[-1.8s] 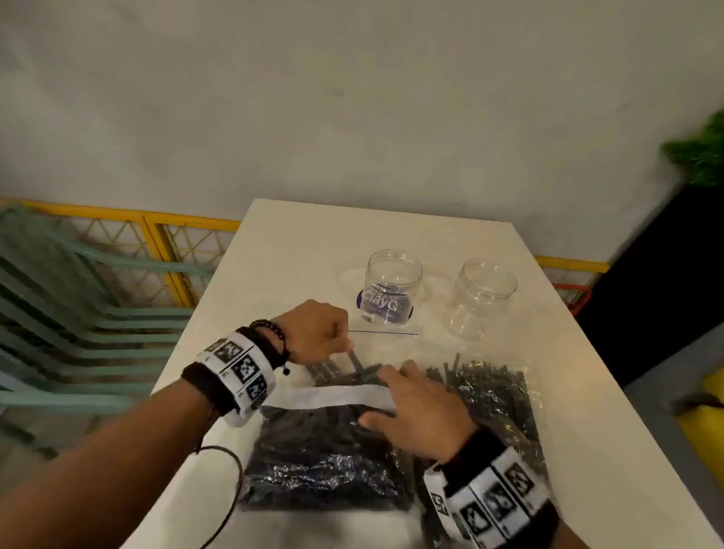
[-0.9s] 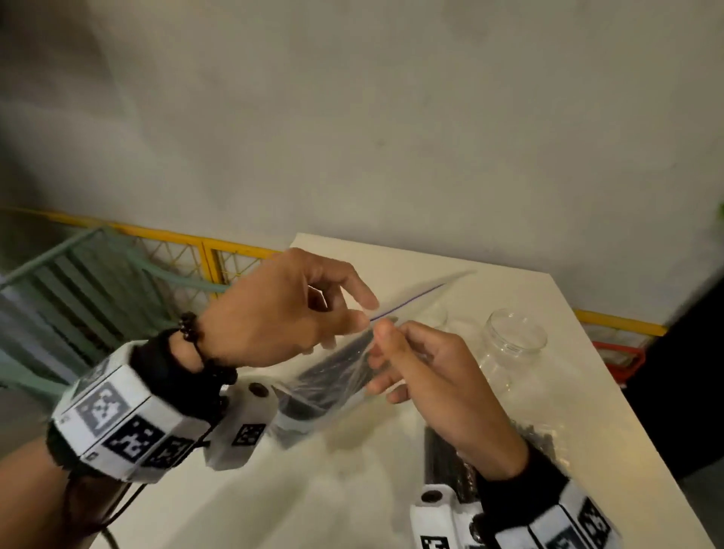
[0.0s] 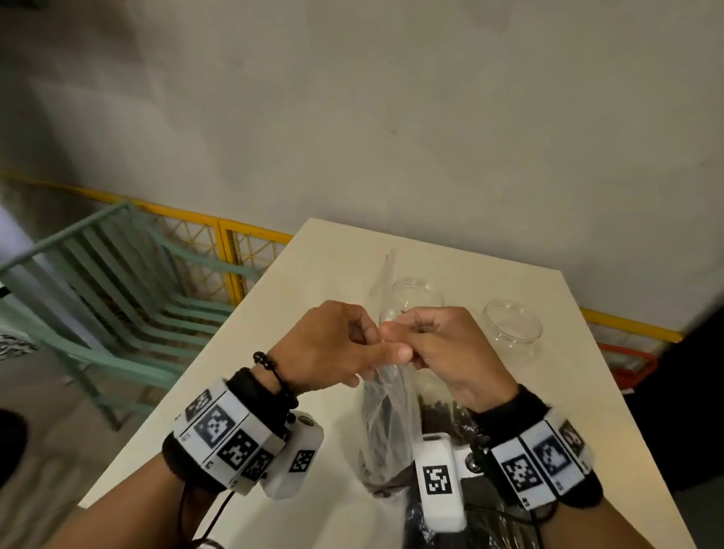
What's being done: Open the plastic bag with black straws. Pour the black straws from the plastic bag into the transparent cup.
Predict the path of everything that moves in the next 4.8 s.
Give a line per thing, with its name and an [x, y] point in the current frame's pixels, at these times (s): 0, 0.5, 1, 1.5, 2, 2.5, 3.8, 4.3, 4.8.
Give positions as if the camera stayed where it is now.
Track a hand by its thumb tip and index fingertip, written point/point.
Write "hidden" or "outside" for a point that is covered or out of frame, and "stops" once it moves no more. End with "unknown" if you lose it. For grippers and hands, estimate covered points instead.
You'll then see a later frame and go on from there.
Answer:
clear zip bag with blue seal: [387, 396] [408, 407] [413, 409] [404, 420] [397, 409] [397, 392] [383, 334] [402, 305] [497, 186]
bundle of thick black straws: [385, 436] [398, 444] [403, 446] [395, 473] [386, 444] [390, 423] [373, 391] [388, 363] [408, 250]
left hand: [413, 349]/[378, 349] [435, 332]/[418, 354] [433, 325]/[424, 355] [416, 322]/[414, 352] [383, 332]/[400, 321] [362, 305]/[360, 319] [460, 242]/[458, 249] [473, 183]/[476, 191] [359, 239]/[365, 272]
right hand: [379, 327]/[382, 334] [429, 342]/[418, 342] [435, 337]/[435, 355] [418, 333]/[420, 350] [428, 343]/[429, 325] [488, 330]/[496, 347] [445, 401]/[454, 334] [421, 355]/[421, 344] [442, 274]/[449, 246]

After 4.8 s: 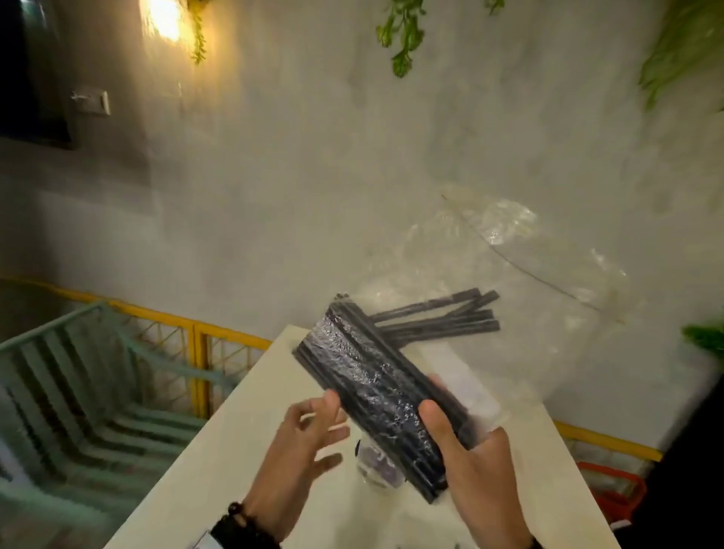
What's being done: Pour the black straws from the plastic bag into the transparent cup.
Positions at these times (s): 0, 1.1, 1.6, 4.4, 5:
clear zip bag with blue seal: [458, 334] [385, 439] [380, 428] hidden [393, 506]
bundle of thick black straws: [382, 391] [328, 451] [328, 452] hidden hidden
left hand: [336, 382]/[342, 405] [325, 441]/[349, 423] [331, 441]/[362, 422] unknown
right hand: [415, 417]/[420, 387] [453, 473]/[440, 487] [399, 504]/[405, 458] unknown

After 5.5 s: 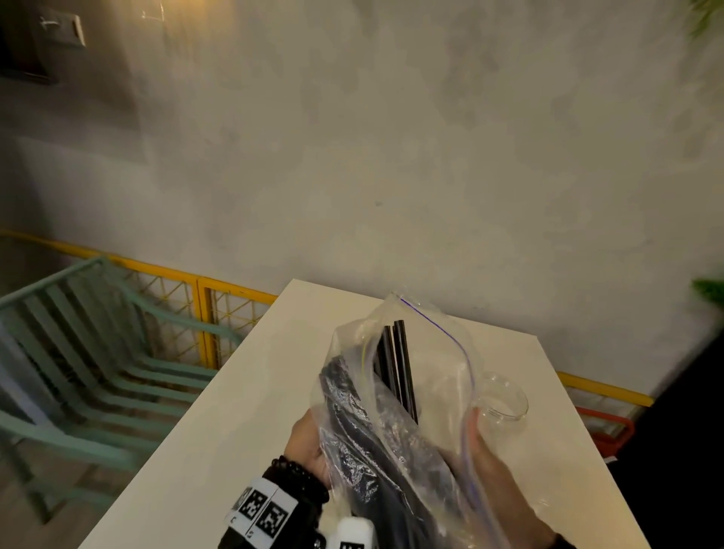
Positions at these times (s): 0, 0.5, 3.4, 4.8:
clear zip bag with blue seal: [402, 430] hidden [385, 495] [508, 473]
bundle of thick black straws: [379, 447] hidden [374, 437] [515, 427]

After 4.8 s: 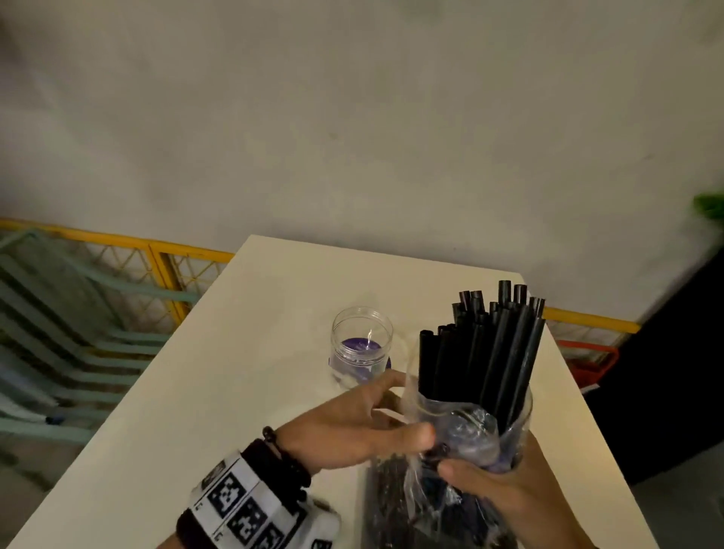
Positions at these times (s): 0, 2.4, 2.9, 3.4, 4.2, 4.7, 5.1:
clear zip bag with blue seal: [464, 458] [405, 496] [399, 531] outside outside [402, 446] [369, 376]
bundle of thick black straws: [475, 402] [392, 445] [371, 495] outside [392, 524] [362, 437] [326, 383]
transparent plastic cup: [360, 349] [304, 391] [299, 396] [291, 467] [295, 458] [293, 458] [285, 436]
single black straw: hidden hidden hidden hidden hidden [500, 427] [432, 314]
left hand: [440, 441]/[434, 392] [302, 451]/[308, 338] [280, 453]/[308, 345] [257, 496]/[325, 408] [277, 511]/[331, 399] [332, 520]/[329, 385] [334, 462]/[308, 343]
right hand: [440, 490]/[451, 389] [374, 535]/[409, 392] outside/[381, 434] outside [398, 482]/[390, 513] [406, 318]/[408, 357] [421, 190]/[396, 245]

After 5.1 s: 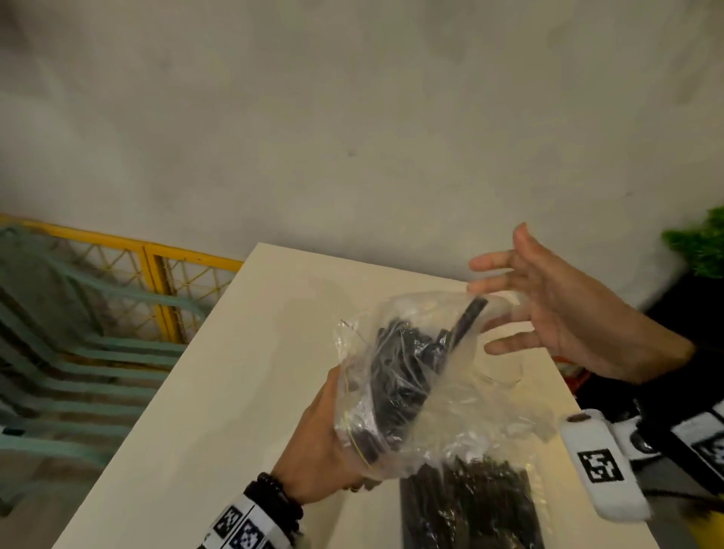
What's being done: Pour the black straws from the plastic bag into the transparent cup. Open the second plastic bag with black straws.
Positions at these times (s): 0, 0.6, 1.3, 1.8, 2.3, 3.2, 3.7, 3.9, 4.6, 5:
clear zip bag with blue seal: [436, 385] [445, 327] hidden hidden [405, 520] [405, 520] [405, 520] [405, 520] [405, 520] [330, 538]
bundle of thick black straws: [394, 391] [378, 373] hidden hidden hidden [291, 319] [366, 323] [373, 328] [388, 339] [399, 327]
transparent plastic cup: [360, 441] [362, 412] hidden hidden hidden [291, 364] [357, 363] [363, 367] [373, 371] [372, 373]
single black straw: [462, 328] [430, 314] [349, 399] [349, 399] [349, 399] [430, 247] [394, 288] [397, 318] hidden hidden
left hand: [408, 465]/[373, 353] [385, 433]/[356, 352] unknown
right hand: [520, 223]/[468, 266] [463, 235]/[455, 239] unknown

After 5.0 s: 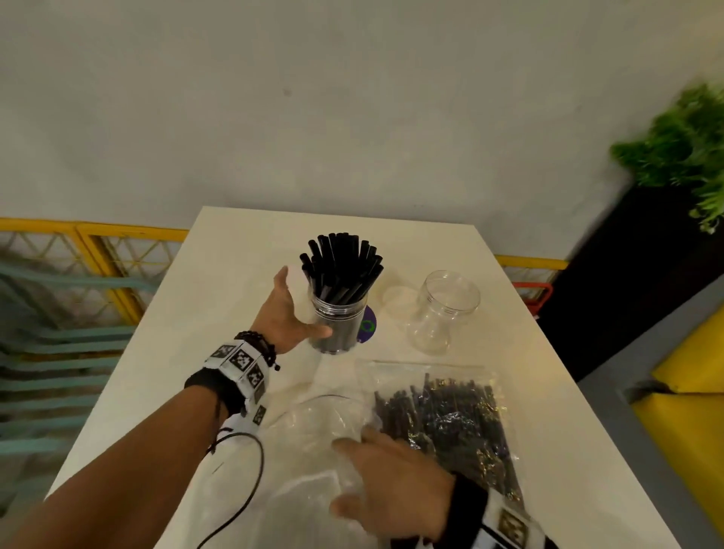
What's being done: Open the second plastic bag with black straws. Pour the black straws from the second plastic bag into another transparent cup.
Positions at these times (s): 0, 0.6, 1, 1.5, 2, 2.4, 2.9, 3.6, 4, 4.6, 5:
clear zip bag with blue seal: [300, 475] [223, 368] stops
clear bag of thin black straws: [452, 441] [452, 441] [434, 474] [579, 441] hidden hidden [638, 414] outside [689, 413] outside outside
left hand: [330, 331]/[282, 272] [288, 470]/[297, 403] [321, 449]/[314, 397] [387, 379]/[385, 370] [469, 290]/[460, 294] [443, 281]/[435, 277] [447, 284]/[452, 287] [470, 344]/[475, 332] [463, 371]/[447, 369] [613, 210]/[579, 218] [589, 73]/outside
right hand: [328, 505]/[326, 439] [375, 384]/[372, 372] [396, 367]/[397, 354] [418, 339]/[415, 348] [483, 280]/[468, 278] [505, 290]/[504, 304] [604, 398]/[588, 401] [515, 312]/[504, 327] [560, 291]/[550, 285] [514, 391]/[468, 354] [491, 357]/[465, 321]

